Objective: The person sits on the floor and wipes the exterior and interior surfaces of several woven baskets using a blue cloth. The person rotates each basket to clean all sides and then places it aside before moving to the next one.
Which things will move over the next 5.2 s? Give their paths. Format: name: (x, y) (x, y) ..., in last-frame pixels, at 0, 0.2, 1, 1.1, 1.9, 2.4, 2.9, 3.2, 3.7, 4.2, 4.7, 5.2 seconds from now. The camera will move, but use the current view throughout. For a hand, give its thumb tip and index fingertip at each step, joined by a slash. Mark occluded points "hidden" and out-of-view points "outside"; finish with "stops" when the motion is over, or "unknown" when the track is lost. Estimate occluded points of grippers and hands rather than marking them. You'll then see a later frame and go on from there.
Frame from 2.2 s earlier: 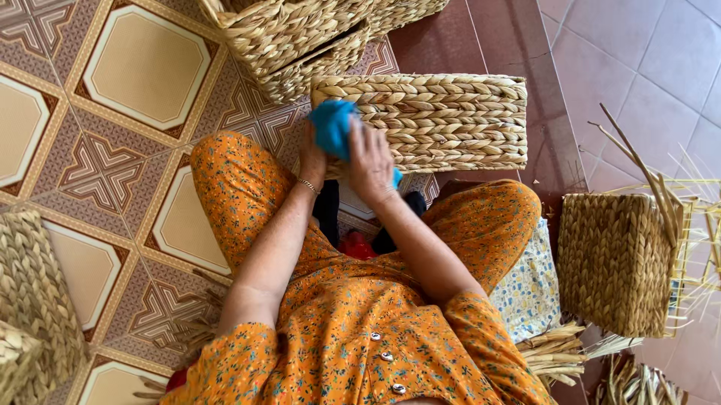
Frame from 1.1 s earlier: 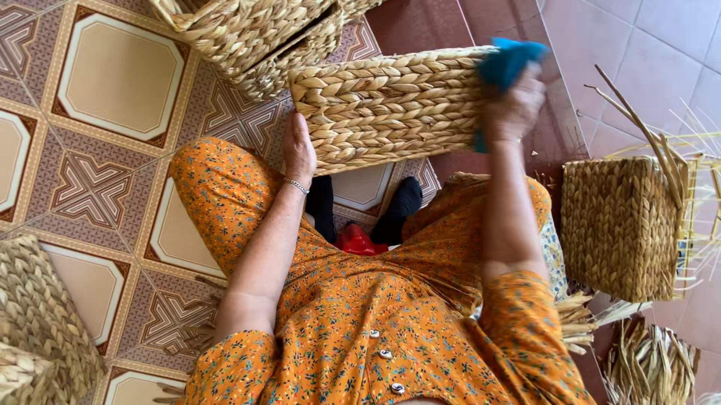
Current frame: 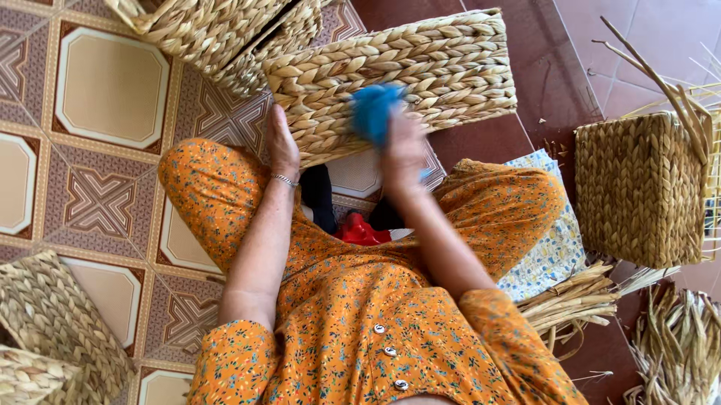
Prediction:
blue cloth: (375, 111) (330, 141) (585, 89) (634, 73) (396, 149) (415, 64) outside (359, 86) (535, 88) (489, 117) (473, 86) (484, 104)
rectangular woven basket with handle slots: (391, 87) (392, 80) (423, 77) (445, 71) (450, 76) (436, 92) (414, 102) (442, 102) (421, 112) (383, 112) (392, 124) (349, 107)
left hand: (275, 110)/(277, 103) (274, 111)/(273, 104) (320, 121)/(303, 102) (328, 127)/(316, 111) (372, 75)/(347, 21) (328, 71)/(316, 30) (324, 78)/(316, 41) (327, 83)/(318, 44) (352, 126)/(326, 76) (380, 174)/(404, 132) (359, 193)/(343, 154) (317, 187)/(284, 146)
right hand: (400, 133)/(405, 105) (360, 157)/(352, 130) (570, 95)/(577, 87) (607, 84)/(619, 75) (429, 173)/(449, 131) (427, 108)/(456, 57) (494, 36)/outside (398, 125)/(403, 67) (518, 101)/(519, 89) (478, 120)/(492, 102) (464, 104)/(495, 79) (482, 105)/(476, 108)

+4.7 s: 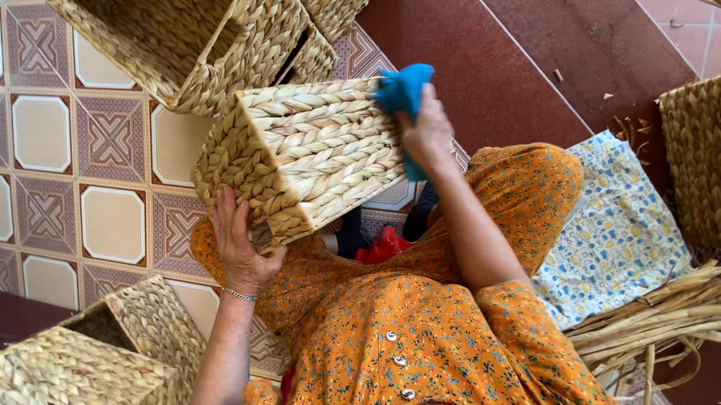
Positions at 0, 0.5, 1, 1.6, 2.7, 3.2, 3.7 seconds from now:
blue cloth: (403, 93) (442, 100) (468, 89) (344, 122) (313, 93) (218, 278) (99, 62)
rectangular woven basket with handle slots: (310, 158) (278, 146) (196, 206) (127, 224) (164, 201) (171, 174) (210, 164)
left hand: (283, 231)/(244, 204) (225, 239)/(183, 211) (112, 327)/(124, 313) (69, 311)/(68, 290) (62, 302)/(69, 265) (92, 286)/(87, 259) (209, 270)/(143, 253)
right hand: (398, 114)/(426, 81) (438, 102)/(437, 105) (483, 62)/(481, 19) (336, 151)/(345, 109) (317, 123)/(326, 83) (254, 274)/(211, 253) (129, 80)/(65, 25)

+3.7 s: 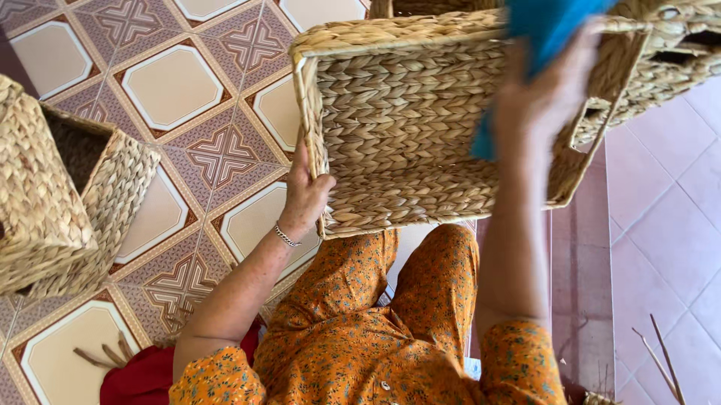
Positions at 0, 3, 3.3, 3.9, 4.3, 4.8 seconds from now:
blue cloth: (546, 32) (433, 135) (496, 130) (486, 127) (477, 144) (429, 123)
rectangular woven basket with handle slots: (451, 126) outside hidden hidden hidden outside
rectangular woven basket with handle slots: (422, 43) (422, 43) (422, 43) (368, 31) (343, 50) (265, 120)
left hand: (331, 178)/(308, 116) outside (255, 113)/(245, 92) (419, 92)/(399, 93) outside (161, 96)/(170, 116)
right hand: (521, 49)/(596, 13) (433, 147)/(432, 141) (502, 127)/(485, 119) (492, 132)/(475, 126) (484, 147)/(466, 143) (422, 134)/(430, 115)

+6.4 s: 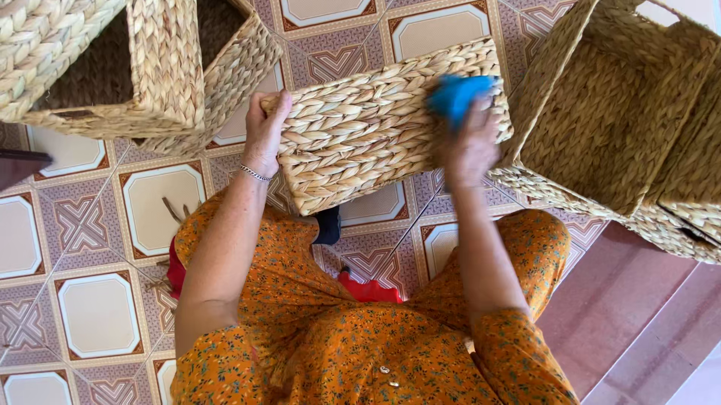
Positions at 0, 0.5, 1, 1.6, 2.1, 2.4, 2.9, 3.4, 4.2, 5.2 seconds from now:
blue cloth: (460, 98) (490, 79) (320, 155) (311, 179) (518, 125) (315, 182) (434, 94) (535, 115) (460, 121) (569, 197)
rectangular woven basket with handle slots: (389, 126) (387, 124) (400, 133) (398, 124) (409, 121) (402, 130) (405, 137) (418, 136) (382, 145) (474, 150)
left hand: (287, 97)/(280, 101) (278, 102)/(277, 113) (280, 98)/(282, 120) (278, 90)/(282, 113) (282, 78)/(291, 103) (279, 98)/(290, 113) (285, 101)/(296, 117) (299, 102)/(309, 115) (266, 137)/(269, 159) (451, 55)/(421, 87)
right hand: (448, 119)/(481, 91) (469, 95)/(500, 73) (346, 176)/(343, 141) (342, 189)/(335, 162) (490, 138)/(531, 126) (344, 190)/(340, 162) (428, 118)/(458, 90) (511, 135)/(551, 116) (452, 142)/(489, 119) (530, 217)/(605, 202)

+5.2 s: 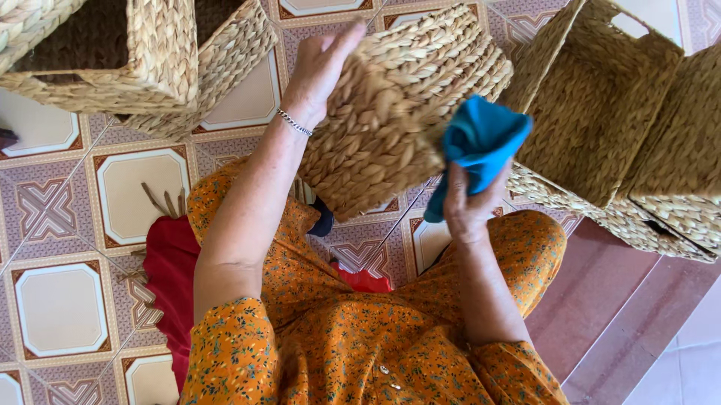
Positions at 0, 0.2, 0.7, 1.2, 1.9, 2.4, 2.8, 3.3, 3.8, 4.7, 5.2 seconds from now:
blue cloth: (482, 137) (521, 135) (607, 117) (422, 157) (390, 173) (461, 120) (534, 111) (394, 156) (420, 104) (386, 185) (546, 126)
rectangular woven basket with handle slots: (400, 113) (377, 131) (460, 103) (474, 113) (467, 101) (464, 108) (448, 104) (466, 95) (452, 113) (462, 95) (491, 113)
left hand: (363, 30)/(345, 64) (417, 29)/(400, 54) (386, 81)/(374, 94) (424, 79)/(395, 103) (399, 73)/(375, 100) (399, 70)/(382, 96) (396, 78)/(382, 104) (397, 85)/(382, 110) (375, 74)/(374, 113) (396, 83)/(385, 106) (461, 80)/(430, 104)
right hand: (456, 161)/(509, 136) (481, 158)/(539, 133) (574, 125)/(619, 114) (435, 178)/(465, 147) (417, 191)/(422, 156) (453, 148)/(491, 118) (516, 131)/(564, 114) (419, 172)/(437, 137) (421, 126)/(458, 93) (409, 193)/(416, 163) (517, 145)/(569, 129)

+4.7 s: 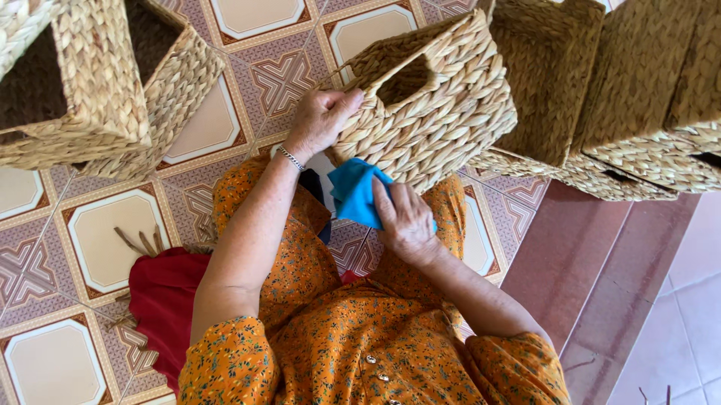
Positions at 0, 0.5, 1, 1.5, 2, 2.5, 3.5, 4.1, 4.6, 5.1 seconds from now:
blue cloth: (359, 191) (502, 123) (547, 113) (444, 152) (419, 152) (518, 84) (456, 133) (484, 111) (472, 109) (316, 184)
rectangular woven basket with handle slots: (422, 101) (451, 115) (451, 117) (474, 116) (467, 126) (432, 120) (369, 158) (373, 142) (373, 153) (379, 143)
left hand: (360, 94)/(352, 117) (420, 87)/(395, 111) (416, 93)/(398, 115) (418, 78)/(414, 95) (423, 82)/(398, 106) (383, 108)/(388, 119) (395, 93)/(376, 112) (297, 119)/(293, 128) (312, 142)/(303, 144) (285, 138)/(283, 151)
right hand: (383, 197)/(386, 167) (478, 143)/(522, 124) (515, 135)/(569, 111) (446, 173)/(479, 138) (420, 176)/(452, 140) (499, 106)/(547, 79) (453, 152)/(477, 119) (452, 144)/(493, 91) (456, 119)/(494, 97) (346, 192)/(340, 166)

